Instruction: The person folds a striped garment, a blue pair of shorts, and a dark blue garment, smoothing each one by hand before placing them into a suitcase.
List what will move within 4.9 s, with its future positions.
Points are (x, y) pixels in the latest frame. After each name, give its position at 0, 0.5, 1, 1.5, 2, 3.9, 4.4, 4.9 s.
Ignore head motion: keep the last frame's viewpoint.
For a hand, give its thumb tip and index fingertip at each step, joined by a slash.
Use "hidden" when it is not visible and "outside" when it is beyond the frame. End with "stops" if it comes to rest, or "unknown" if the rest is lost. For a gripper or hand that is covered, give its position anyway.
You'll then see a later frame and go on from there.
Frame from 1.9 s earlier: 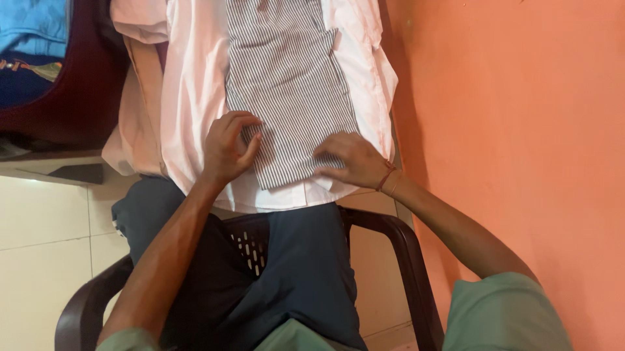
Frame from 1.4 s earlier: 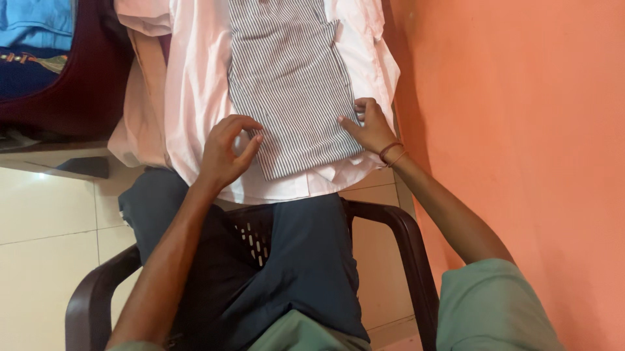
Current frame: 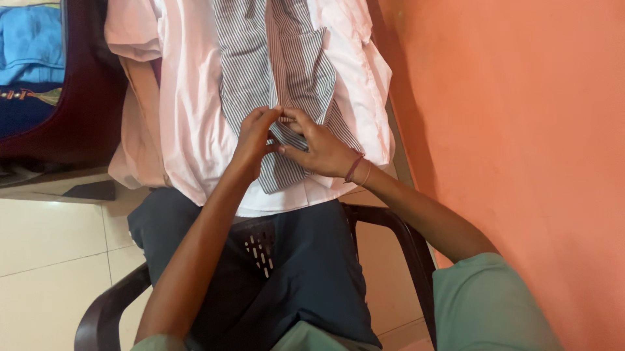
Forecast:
grey and white striped trousers: (278, 78) (276, 75) (280, 77) (277, 78) (268, 79) (226, 66) (232, 66) (212, 43)
left hand: (278, 107)/(280, 118) (280, 118)/(281, 122) (270, 123)/(272, 125) (260, 127)/(260, 129) (209, 135)/(206, 123) (171, 135)/(132, 134) (178, 135)/(122, 128) (167, 128)/(120, 123)
right hand: (279, 151)/(280, 106) (312, 111)/(316, 97) (316, 88)/(314, 89) (310, 66)/(310, 70) (201, 70)/(201, 46) outside outside unknown

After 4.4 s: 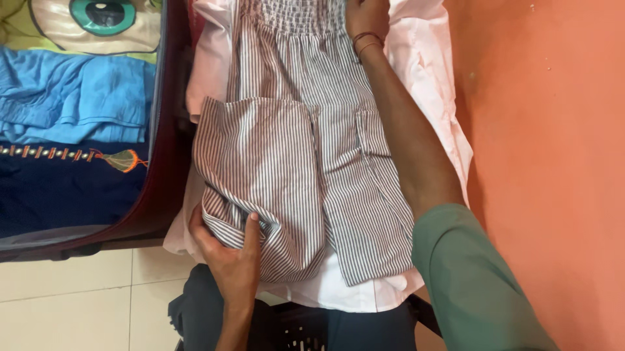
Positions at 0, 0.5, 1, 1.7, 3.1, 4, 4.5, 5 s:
grey and white striped trousers: (308, 137) (306, 131) (308, 133) (309, 159) (330, 234) (321, 233) (314, 218) (307, 200)
left hand: (255, 217)/(200, 203) (247, 209)/(199, 199) (233, 210)/(177, 205) (261, 247)/(246, 250) outside (350, 310)/(359, 274) (347, 294)/(369, 263) (341, 251)/(348, 243)

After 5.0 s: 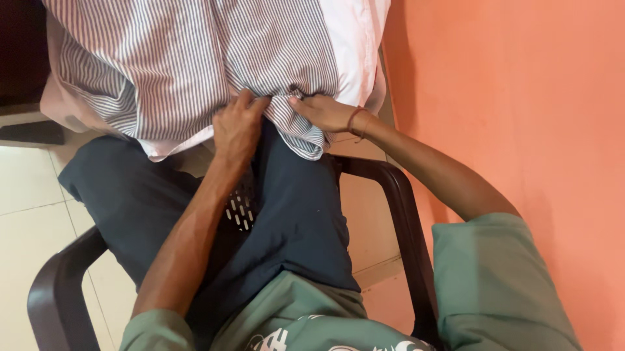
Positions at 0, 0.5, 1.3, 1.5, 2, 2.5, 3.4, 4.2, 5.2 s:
grey and white striped trousers: (210, 49) (212, 48) (208, 45) (210, 47) (210, 44) (204, 35) (208, 43) (212, 31) (182, 47)
left hand: (257, 108)/(264, 99) (245, 120)/(263, 105) (267, 119)/(267, 105) (265, 117)/(264, 108) (266, 113)/(265, 103) (226, 127)/(235, 120) (240, 151)/(233, 135) (167, 98)/(152, 93) (90, 103)/(96, 115)
right hand: (292, 101)/(310, 124) (309, 131)/(309, 119) (301, 147)/(295, 124) (305, 150)/(309, 138) (299, 116)/(285, 113) (286, 103)/(285, 107) (290, 107)/(285, 115) (314, 144)/(314, 142) (232, 34)/(209, 19)

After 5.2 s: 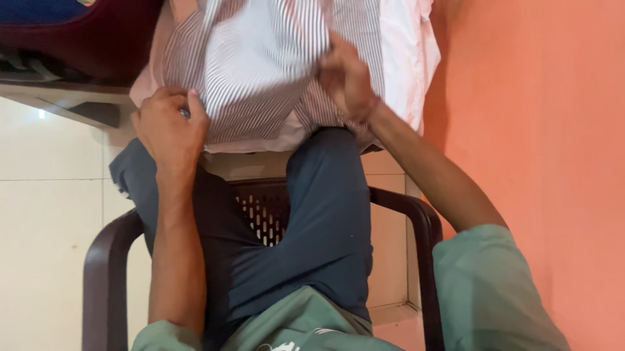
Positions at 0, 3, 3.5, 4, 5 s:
grey and white striped trousers: (278, 63) outside outside outside outside
left hand: (192, 93)/(191, 103) (201, 0)/outside outside (244, 25)/(248, 10) (262, 39)/(254, 19)

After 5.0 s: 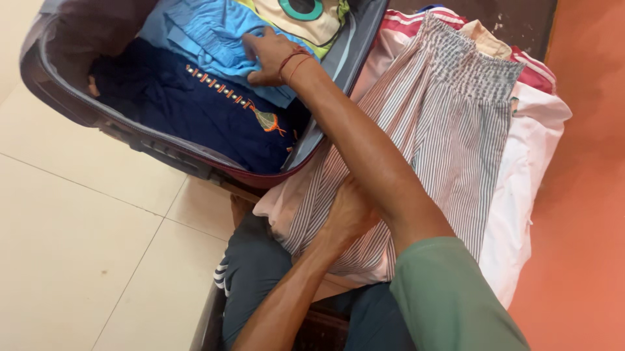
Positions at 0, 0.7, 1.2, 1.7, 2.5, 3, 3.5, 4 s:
light blue shorts: (229, 44) (254, 27) (296, 34) (505, 111) (430, 175) (430, 175) (420, 156) (460, 176)
left hand: (387, 195)/(387, 178) (389, 192)/(389, 174) (378, 188)/(388, 187) (371, 185)/(382, 183) (376, 190)/(379, 175) (383, 199)/(380, 170) (379, 185)/(366, 152) (335, 154)/(358, 153)
right hand: (253, 80)/(251, 52) (273, 3)/(283, 12) outside (578, 65)/(557, 65) (494, 168)/(489, 151) (411, 213)/(433, 165) (454, 164)/(451, 143) (477, 167)/(479, 169)

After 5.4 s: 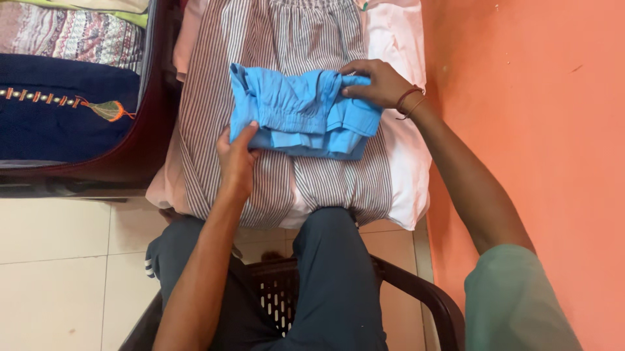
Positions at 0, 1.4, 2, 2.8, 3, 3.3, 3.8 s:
left hand: (253, 125)/(237, 122) (264, 139)/(258, 112) (272, 136)/(263, 125) (278, 130)/(271, 123) (283, 130)/(281, 125) (281, 128)/(284, 124) (284, 127)/(282, 112)
right hand: (346, 95)/(340, 75) (309, 142)/(312, 105) (312, 140)/(317, 109) (305, 162)/(320, 116) (307, 155)/(320, 115) (322, 136)/(323, 111) (346, 97)/(328, 77)

